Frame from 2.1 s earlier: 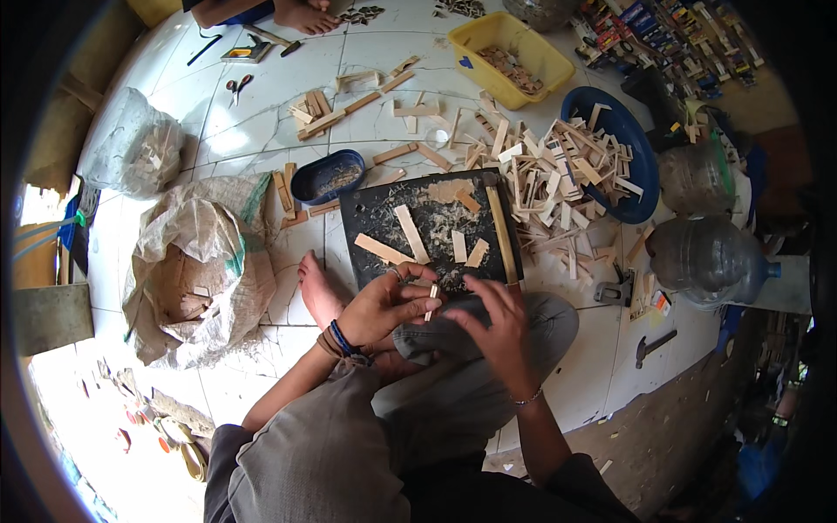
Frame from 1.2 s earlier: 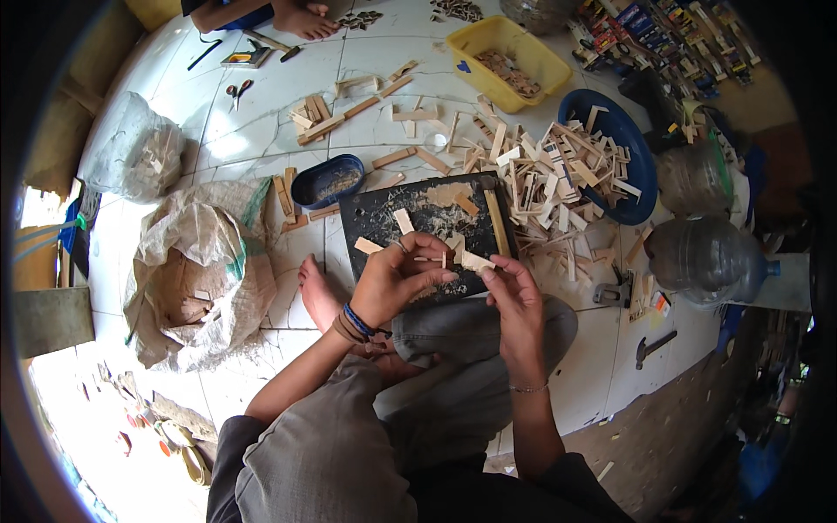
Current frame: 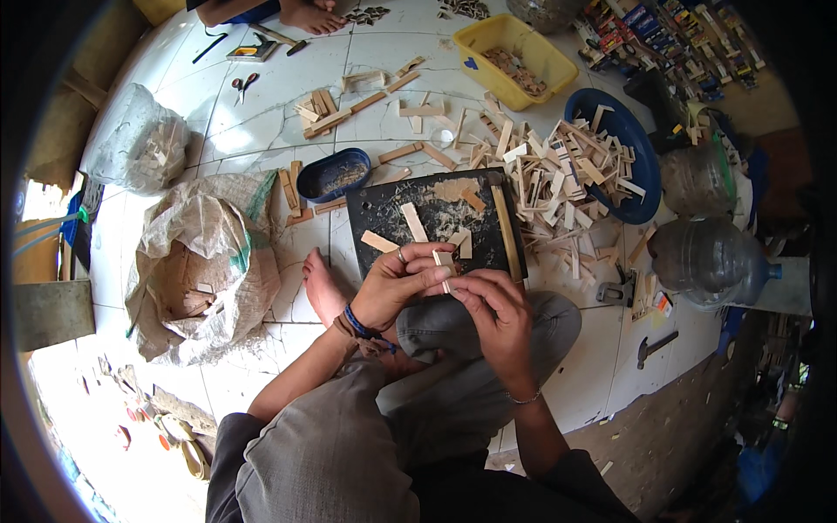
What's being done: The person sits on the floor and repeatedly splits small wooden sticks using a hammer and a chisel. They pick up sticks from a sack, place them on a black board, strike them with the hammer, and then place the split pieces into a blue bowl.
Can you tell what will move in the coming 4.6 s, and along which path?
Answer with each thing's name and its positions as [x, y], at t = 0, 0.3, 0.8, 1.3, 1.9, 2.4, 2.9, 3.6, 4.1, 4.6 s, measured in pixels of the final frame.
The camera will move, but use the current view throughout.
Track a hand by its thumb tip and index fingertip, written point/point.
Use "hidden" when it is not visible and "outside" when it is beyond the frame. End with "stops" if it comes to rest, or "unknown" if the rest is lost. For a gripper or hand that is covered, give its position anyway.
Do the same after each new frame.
long wooden slat: [382, 243] [382, 243] [382, 243] [382, 243] [382, 243] [382, 243] [382, 243] [382, 243] [382, 243] [400, 271]
short angle-cut wooden piece: [439, 269] [442, 274] [444, 281] [443, 292] [485, 245] [490, 240] [472, 257] [465, 272] [454, 285] [465, 249]
short angle-cut wooden piece: [447, 265] [450, 274] [452, 281] [451, 292] [489, 246] [498, 244] [492, 237] stops
short angle-cut wooden piece: [456, 239] [456, 239] [456, 239] [456, 239] hidden hidden [467, 257] [463, 271] [451, 284] [457, 247]
short pale wooden piece: [466, 245] [466, 245] [466, 245] [466, 245] [466, 245] [466, 245] [466, 245] [466, 245] [466, 245] [471, 229]
left hand: [436, 270]/[448, 245] [437, 272]/[454, 252] [443, 283]/[455, 246] [445, 296]/[456, 255] [452, 253]/[453, 230] [444, 247]/[461, 215] [457, 261]/[464, 235] [463, 271]/[467, 246] [416, 287]/[415, 267] [391, 265]/[404, 239]
right hand: [457, 297]/[458, 275] [450, 307]/[454, 251] [454, 309]/[455, 260] [446, 324]/[453, 271] [478, 264]/[494, 229] [488, 265]/[504, 227] [464, 288]/[485, 237] [459, 299]/[476, 254] [445, 306]/[459, 270] [459, 268]/[475, 230]

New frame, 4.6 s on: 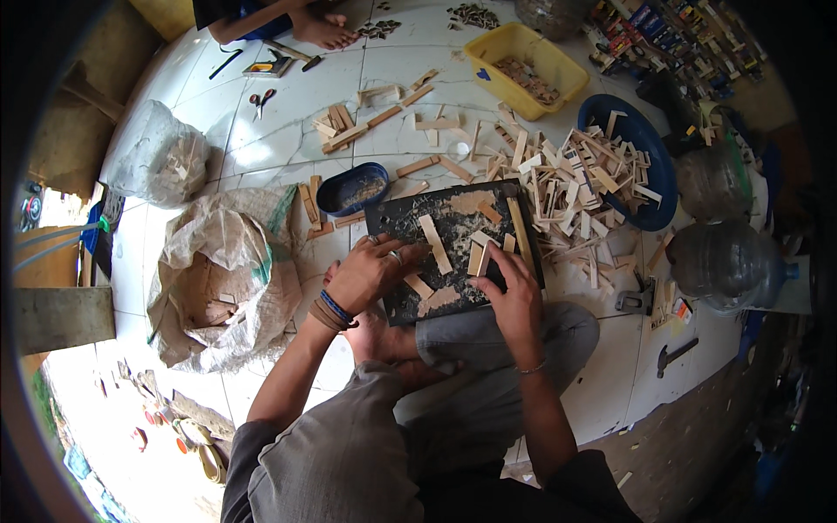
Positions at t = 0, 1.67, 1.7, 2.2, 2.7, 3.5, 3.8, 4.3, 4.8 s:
long wooden slat: [416, 284] [380, 288] [381, 286] [387, 282] [389, 286] stops
short angle-cut wooden piece: [483, 260] [470, 295] [472, 294] [470, 291] [466, 296] stops
left hand: [410, 277]/[423, 252] [452, 311]/[449, 281] [452, 310]/[449, 280] [451, 310]/[448, 281] [449, 313]/[448, 286] [453, 317]/[449, 290] [452, 316]/[448, 290] [452, 321]/[450, 289] [391, 245]/[393, 219]
right hand: [476, 280]/[492, 241] [470, 303]/[473, 275] [469, 305]/[471, 276] [476, 298]/[469, 287] [472, 303]/[464, 283] [474, 293]/[468, 278] stops

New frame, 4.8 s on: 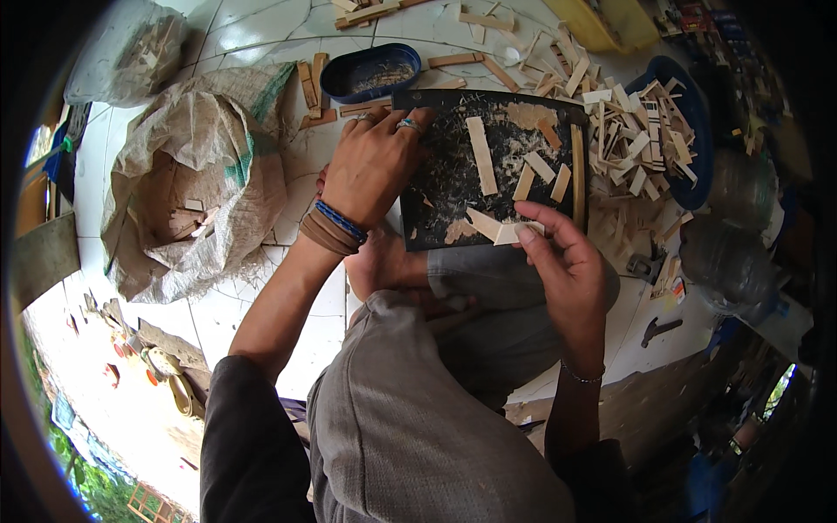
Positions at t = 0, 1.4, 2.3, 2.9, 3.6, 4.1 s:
left hand: [419, 147]/[430, 114] [470, 145]/[482, 123] [476, 158]/[484, 146] [461, 184]/[461, 167] [481, 228]/[484, 205] [476, 225]/[487, 213]

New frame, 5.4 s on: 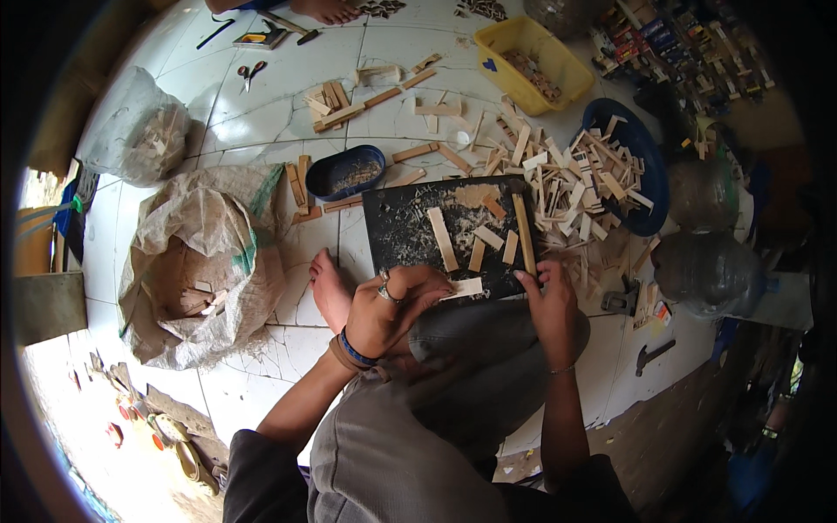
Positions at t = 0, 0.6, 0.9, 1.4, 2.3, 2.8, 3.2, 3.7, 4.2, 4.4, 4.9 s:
wooden-handled ball-peen hammer: [524, 235] [513, 316] [513, 317] [500, 322] [495, 234] [494, 237] [492, 235] [492, 234] [490, 232] [488, 231] [476, 230]
left hand: [442, 298]/[433, 279] [447, 300]/[432, 283] [449, 300]/[437, 282] [444, 298]/[432, 282] [458, 321]/[454, 273] [451, 308]/[454, 280] [450, 306]/[454, 281] [451, 307]/[455, 279] [450, 305]/[454, 278] [450, 307]/[452, 279] [440, 312]/[447, 289]
right hand: [526, 272]/[543, 266] [532, 362]/[535, 321] [532, 364]/[531, 330] [530, 368]/[530, 332] [479, 281]/[479, 293] [479, 279]/[478, 295] [478, 280]/[475, 289] [479, 279]/[478, 289] [477, 277]/[475, 288] [473, 279]/[473, 291] [463, 283]/[468, 288]

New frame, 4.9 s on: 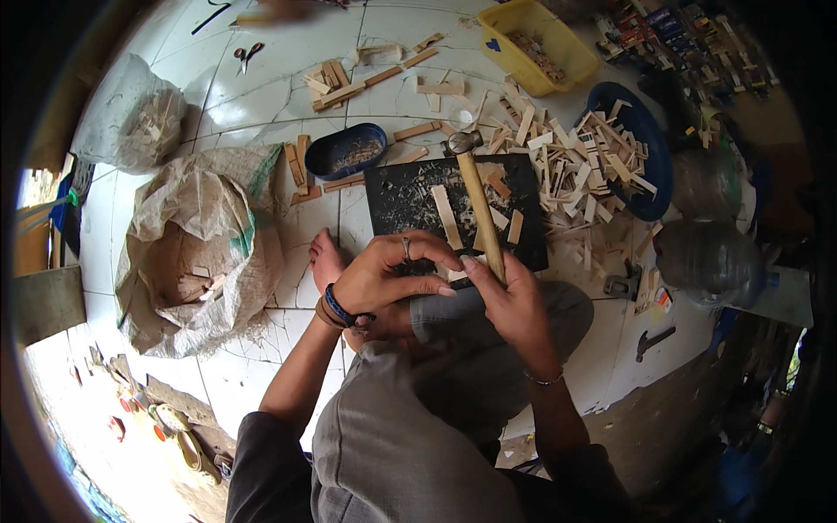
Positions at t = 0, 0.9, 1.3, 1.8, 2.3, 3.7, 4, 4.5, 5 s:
wooden-handled ball-peen hammer: [481, 209] [466, 200] [468, 196] [474, 199] [523, 295] [586, 320] [576, 305] [547, 319] [554, 297]
short angle-cut wooden piece: [462, 271] [455, 263] [455, 259] [459, 257] [470, 256] stops
left hand: [445, 292]/[452, 269] [436, 278]/[442, 270] [436, 278]/[447, 266] [441, 278]/[452, 271] [453, 284]/[466, 273] [467, 279]/[486, 228] [467, 281]/[483, 219] [462, 283]/[476, 214] [460, 278]/[467, 208]
right hand: [468, 263]/[472, 268] [456, 250]/[455, 257] [456, 246]/[457, 249] [461, 249]/[462, 249] [539, 347]/[542, 307] [557, 354]/[573, 323] [557, 353]/[574, 322] [540, 357]/[549, 325] [550, 355]/[561, 319]

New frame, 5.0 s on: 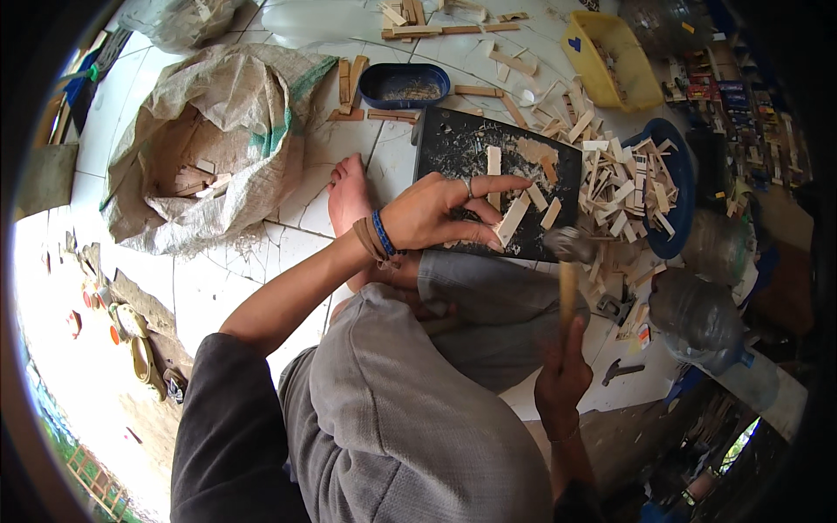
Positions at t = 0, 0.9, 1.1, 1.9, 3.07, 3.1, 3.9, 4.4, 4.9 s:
wooden-handled ball-peen hammer: [568, 293] [539, 282] [597, 242] [570, 208] [572, 217] stops
long wooden slat: hidden [496, 234] [500, 209] [453, 172] [472, 228] [472, 228] [462, 252] [456, 266] [453, 235]
short angle-cut wooden piece: [511, 221] [509, 220] [508, 196] [471, 167] [501, 239] [501, 239] [495, 225] hidden hidden
short angle-cut wooden piece: [522, 205] [522, 205] [522, 205] [522, 205] [521, 245] [521, 246] [507, 229] [488, 234] [513, 231]
left hand: [495, 243]/[522, 178] [490, 240]/[513, 169] [493, 223]/[492, 187] [459, 182]/[453, 157] [479, 251]/[496, 222] [479, 252]/[496, 222] [470, 224]/[487, 198] [428, 274]/[473, 266] [457, 253]/[481, 224]
right hand: [547, 348]/[570, 315] [537, 338]/[558, 304] [574, 295]/[592, 267] [553, 241]/[571, 225] [516, 263]/[530, 245] [516, 263]/[529, 245] [493, 253]/[512, 223] [496, 246]/[484, 241] [516, 243]/[503, 232]

